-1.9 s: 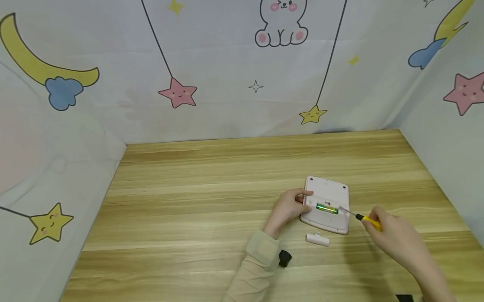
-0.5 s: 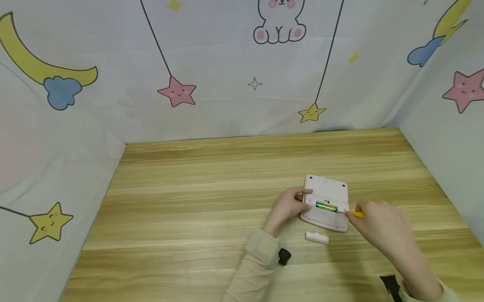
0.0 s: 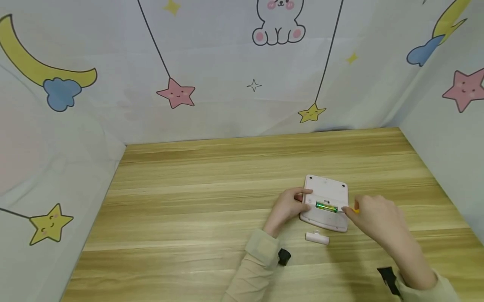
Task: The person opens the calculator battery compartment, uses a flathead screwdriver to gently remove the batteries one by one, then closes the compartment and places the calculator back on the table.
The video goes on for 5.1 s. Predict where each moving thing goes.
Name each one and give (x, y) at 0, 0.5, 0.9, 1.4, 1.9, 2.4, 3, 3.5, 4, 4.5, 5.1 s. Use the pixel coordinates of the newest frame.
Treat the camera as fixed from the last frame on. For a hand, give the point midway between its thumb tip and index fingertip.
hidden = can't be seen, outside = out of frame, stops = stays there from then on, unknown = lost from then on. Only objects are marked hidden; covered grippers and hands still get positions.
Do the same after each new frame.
yellow-handled screwdriver: (357, 211) (360, 212) (362, 213) (368, 215) (372, 219) (374, 222) (374, 223) (374, 223) (374, 220) (374, 220) (375, 216)
right hand: (344, 214) (344, 214) (344, 214) (346, 215) (350, 216) (352, 218) (353, 219) (355, 218) (355, 216) (355, 214) (358, 213)

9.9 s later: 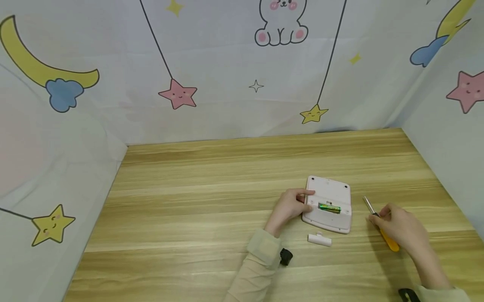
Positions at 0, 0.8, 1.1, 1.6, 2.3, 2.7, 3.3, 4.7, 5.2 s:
green battery: (330, 208) (330, 208) (330, 208) (330, 208) (329, 210) (329, 210) (330, 208) (332, 211) (337, 215)
right hand: (368, 214) (364, 206) (354, 204) (338, 205) (326, 210) (325, 211) (324, 210) (325, 211) (330, 216)

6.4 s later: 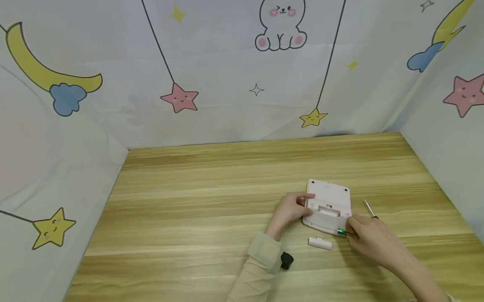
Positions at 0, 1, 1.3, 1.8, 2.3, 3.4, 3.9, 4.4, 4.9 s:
green battery: (349, 234) (351, 243) (351, 244) (352, 244) (352, 244) hidden hidden hidden hidden
right hand: (343, 234) (346, 241) (346, 242) (347, 243) (347, 243) (327, 233) (317, 235) (314, 236) (312, 238)

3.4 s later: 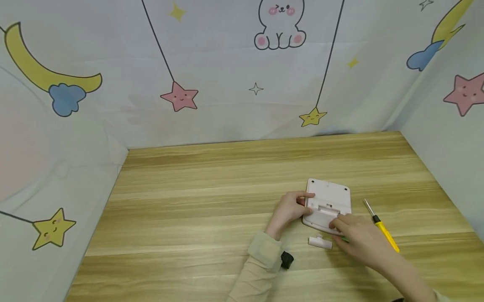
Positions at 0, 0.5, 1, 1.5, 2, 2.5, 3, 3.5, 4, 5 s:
pale pink battery cover: (320, 242) (320, 242) (317, 242) (317, 242) (317, 241) (317, 243) (317, 244) (317, 241) (319, 237) (326, 218)
right hand: (325, 232) (314, 234) (311, 234) (309, 237) (309, 238) (310, 240) (312, 240) (313, 238) (314, 233) (323, 217)

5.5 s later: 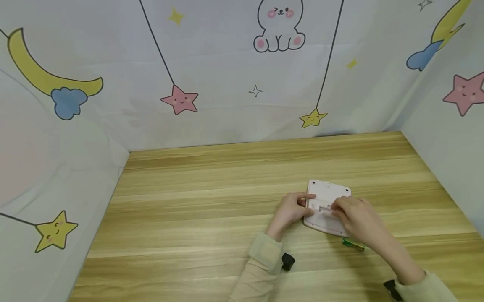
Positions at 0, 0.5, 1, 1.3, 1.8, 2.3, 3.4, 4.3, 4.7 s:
right hand: (326, 210) (325, 207) (324, 207) (323, 207) (323, 206) (323, 206) (322, 208) (327, 207) (337, 208)

